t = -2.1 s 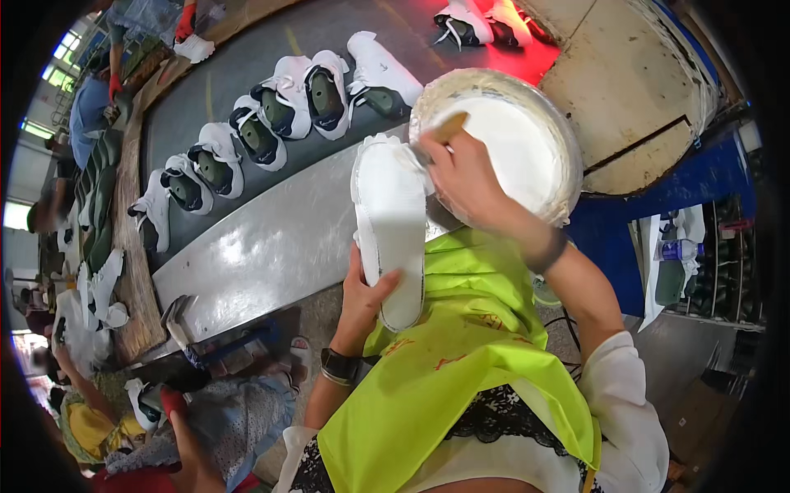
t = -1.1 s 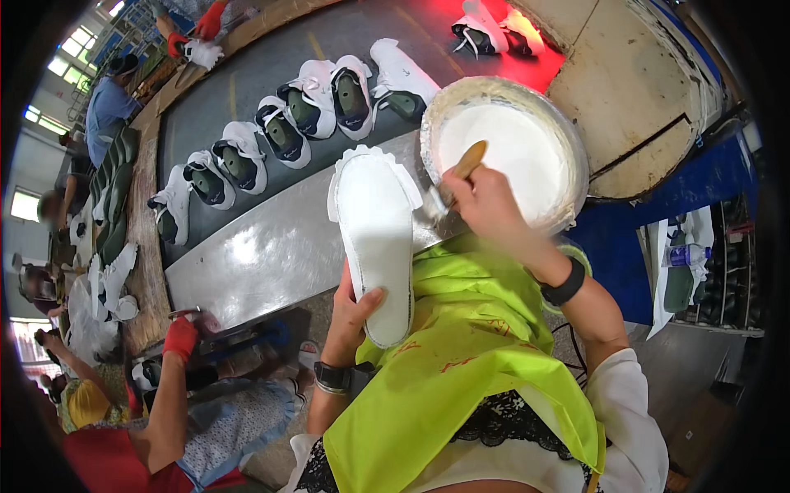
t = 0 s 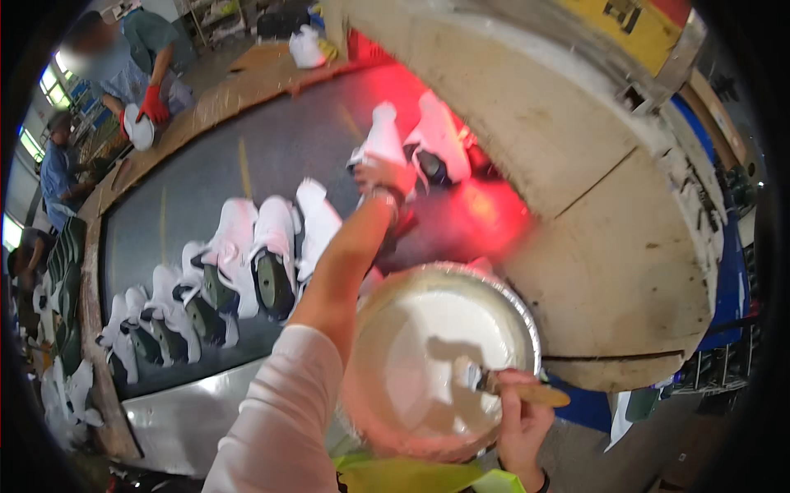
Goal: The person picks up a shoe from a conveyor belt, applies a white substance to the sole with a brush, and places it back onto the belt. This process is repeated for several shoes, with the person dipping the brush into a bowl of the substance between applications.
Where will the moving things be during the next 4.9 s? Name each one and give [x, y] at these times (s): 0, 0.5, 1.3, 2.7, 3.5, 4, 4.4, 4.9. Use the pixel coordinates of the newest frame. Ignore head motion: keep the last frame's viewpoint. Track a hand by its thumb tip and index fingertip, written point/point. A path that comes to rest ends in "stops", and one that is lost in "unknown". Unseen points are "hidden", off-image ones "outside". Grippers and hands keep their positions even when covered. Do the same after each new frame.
wooden-handled glue brush: [509, 386] [516, 395] [477, 429] [429, 481] [458, 426] [444, 359] [434, 354] [351, 386]
white sneaker with green lining: [381, 145] [414, 187] stops
white sneaker with green lining: [317, 224] [353, 222] [220, 391] [184, 424] stops
white sneaker with green lining: [275, 256] [275, 256] [275, 256] [150, 419] [156, 430] stops
white sneaker with green lining: [230, 256] [230, 256] [230, 256] [230, 256] [275, 251] [273, 406] [276, 405] [318, 434]
left hand: [411, 149]/[373, 138] [384, 225]/[343, 223] [234, 433]/[200, 387] [155, 434]/[140, 421] [280, 235]/[261, 233] [286, 445]/[242, 395] [285, 437]/[240, 395] [326, 474]/[298, 423]
right hand: [507, 389]/[501, 381] [508, 396]/[502, 389] [471, 431]/[463, 425] [440, 484]/[427, 472] [462, 424]/[451, 415] [439, 361]/[444, 352] [426, 359]/[429, 354] [332, 393]/[330, 379]

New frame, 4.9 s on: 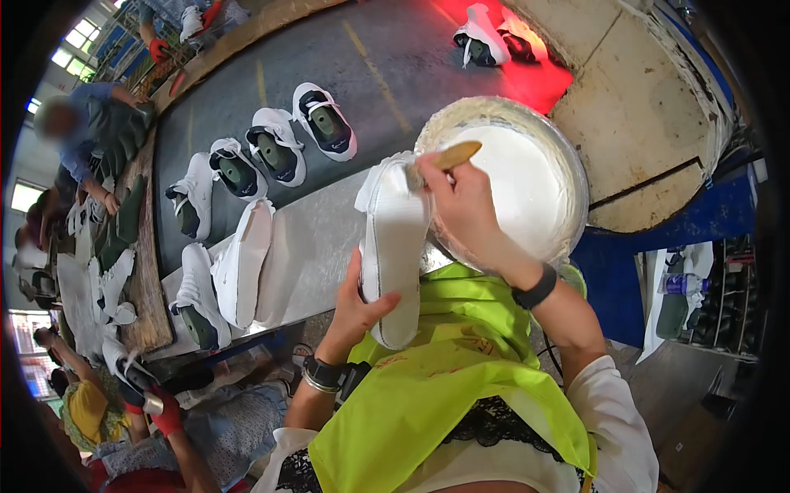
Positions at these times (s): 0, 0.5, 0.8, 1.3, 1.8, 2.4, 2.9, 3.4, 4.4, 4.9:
wooden-handled glue brush: [441, 163] [462, 193] [431, 179] [445, 167] [443, 185] [439, 163] [475, 170] [463, 188] [551, 173] [542, 172]
white sneaker with green lining: [394, 246] [386, 252] [391, 258] [373, 249] [365, 255] [350, 273] [331, 265] [360, 259] [454, 36] [451, 36]
white sneaker with green lining: [325, 121] [325, 121] [325, 121] [325, 121] [325, 121] [325, 121] [325, 121] [325, 121] [325, 121] [349, 93]
left hand: [399, 295]/[371, 243] [390, 302]/[364, 248] [394, 303]/[356, 250] [381, 302]/[343, 253] [368, 307]/[329, 258] [346, 322]/[330, 263] [326, 313]/[323, 268] [351, 310]/[339, 249] [479, 59]/[436, 36] [373, 93]/[345, 109]
right hand: [425, 166]/[420, 163] [451, 192]/[451, 194] [421, 181]/[415, 180] [430, 172]/[435, 178] [430, 191]/[429, 189] [438, 161]/[431, 162] [469, 180]/[477, 182] [452, 191]/[448, 185] [555, 171]/[548, 166] [545, 166]/[532, 162]

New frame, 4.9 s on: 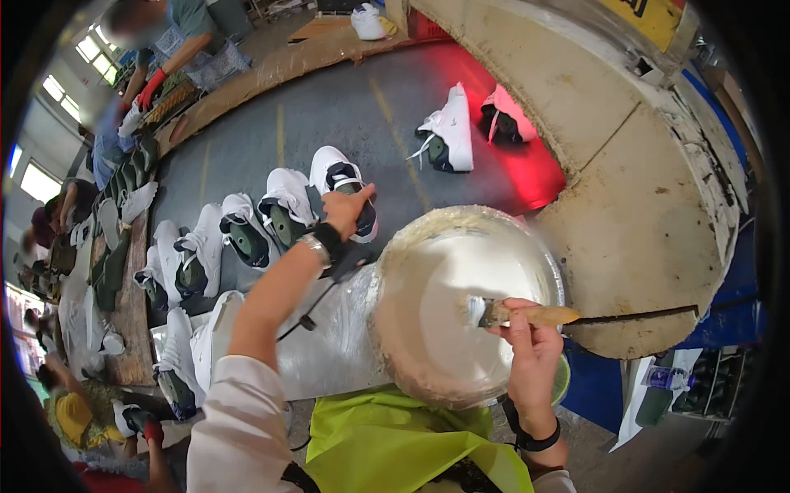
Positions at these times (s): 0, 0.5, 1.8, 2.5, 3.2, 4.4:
wooden-handled glue brush: [518, 314] [499, 346] [364, 324] [365, 314] [373, 349] [481, 313]
white sneaker with green lining: [342, 191] [287, 299] [327, 369] [310, 370] [297, 372] [377, 115]
left hand: [369, 186]/[341, 197] [263, 315]/[278, 309] [330, 405]/[308, 356] [313, 407]/[285, 353] [302, 405]/[281, 356] [381, 137]/[378, 122]
right hand: [523, 310]/[510, 302] [506, 345]/[493, 333] [349, 325]/[345, 316] [351, 317]/[349, 306] [360, 357]/[361, 342] [472, 312]/[465, 295]

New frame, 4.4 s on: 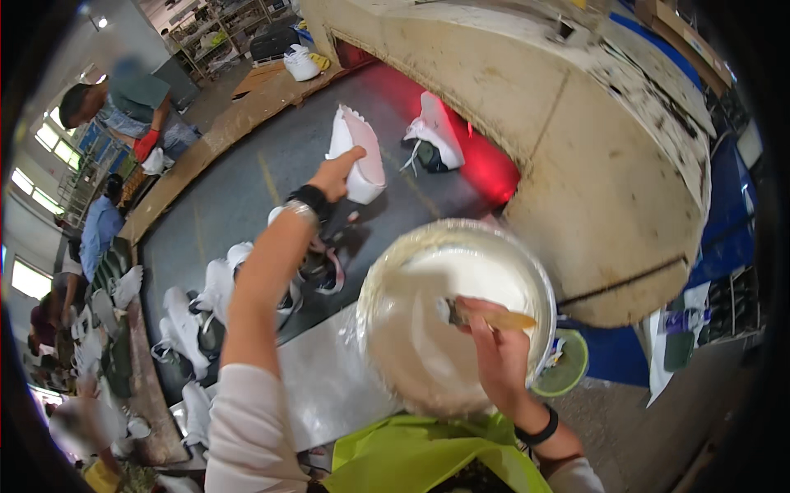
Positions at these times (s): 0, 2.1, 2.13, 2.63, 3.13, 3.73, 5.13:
wooden-handled glue brush: [484, 316] [495, 390] [491, 388] [477, 302] [474, 307] [382, 305] [383, 391]
white sneaker with green lining: [355, 153] [415, 176] stops
white sneaker with green lining: [318, 261] [321, 347] [321, 348] [305, 425] [355, 384] [366, 390] [356, 389]
left hand: [363, 172]/[357, 158] [306, 383]/[291, 347] [302, 378]/[297, 346] [298, 463]/[269, 404] [350, 432]/[354, 402] [366, 438]/[356, 391] [363, 428]/[350, 388]
right hand: [475, 315]/[466, 302] [504, 394]/[491, 378] [499, 392]/[486, 376] [471, 305]/[478, 301] [470, 305]/[472, 303] [370, 317]/[375, 315] [367, 394]/[370, 383]

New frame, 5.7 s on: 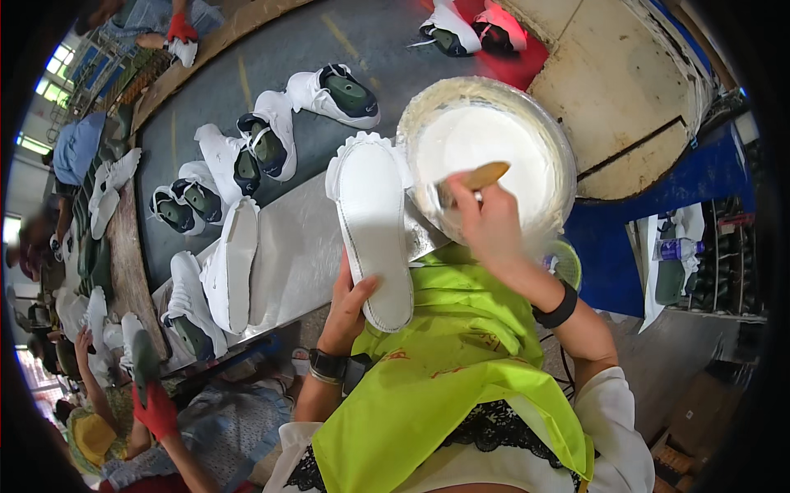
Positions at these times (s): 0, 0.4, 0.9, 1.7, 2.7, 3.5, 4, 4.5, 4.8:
wooden-handled glue brush: [467, 182] [496, 172] [501, 100] [545, 115] [571, 143] [479, 137] [495, 140] [411, 165] [424, 152]
white sneaker with green lining: [373, 229] [354, 214] [377, 224] [388, 77] [439, 30] stops
white sneaker with green lining: [334, 96] [334, 96] [334, 96] hidden [359, 77] [331, 245] [342, 228] [383, 228] [368, 229]
left hand: [376, 279]/[368, 241] [349, 271]/[361, 245] [354, 287]/[385, 261] [372, 101]/[385, 109] [375, 90]/[344, 102] [345, 265]/[295, 217] [350, 252]/[320, 220] [396, 256]/[345, 225] [385, 260]/[352, 226]
right hand: [453, 182]/[450, 181] [483, 170]/[475, 163] [495, 105]/[484, 95] [539, 113]/[534, 108] [577, 139]/[565, 133] [480, 144]/[486, 149] [492, 134]/[489, 137] [401, 168]/[398, 169] [413, 156]/[414, 155]

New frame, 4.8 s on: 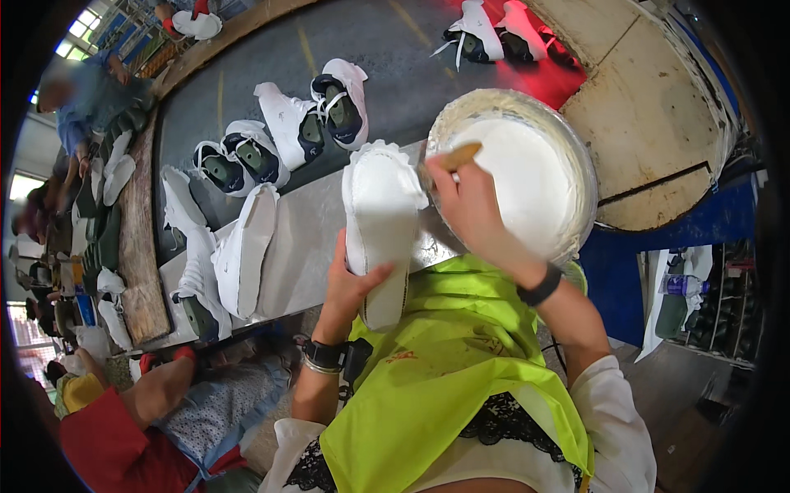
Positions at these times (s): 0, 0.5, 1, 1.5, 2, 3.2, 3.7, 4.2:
wooden-handled glue brush: [447, 163] [413, 198] [396, 173] [376, 157] [425, 166] [531, 146] [556, 152] [549, 190]
white sneaker with green lining: [381, 232] [390, 233] [393, 238] [393, 248] [367, 239] [406, 45] [431, 23] [422, 30]
white sneaker with green lining: [342, 104] [342, 104] [342, 104] [342, 104] [342, 104] [342, 104] [342, 104] [366, 91]
left hand: [395, 266]/[366, 226] [405, 264]/[361, 222] [410, 261]/[358, 223] [408, 261]/[355, 222] [377, 268]/[357, 230] [421, 39]/[420, 47] [441, 47]/[405, 20] [367, 89]/[345, 72]
right hand: [435, 167]/[436, 165] [408, 203]/[406, 198] [392, 181]/[391, 176] [374, 175]/[382, 165] [418, 173]/[420, 169] [528, 148]/[521, 138] [559, 150]/[547, 144] [549, 194]/[537, 182]

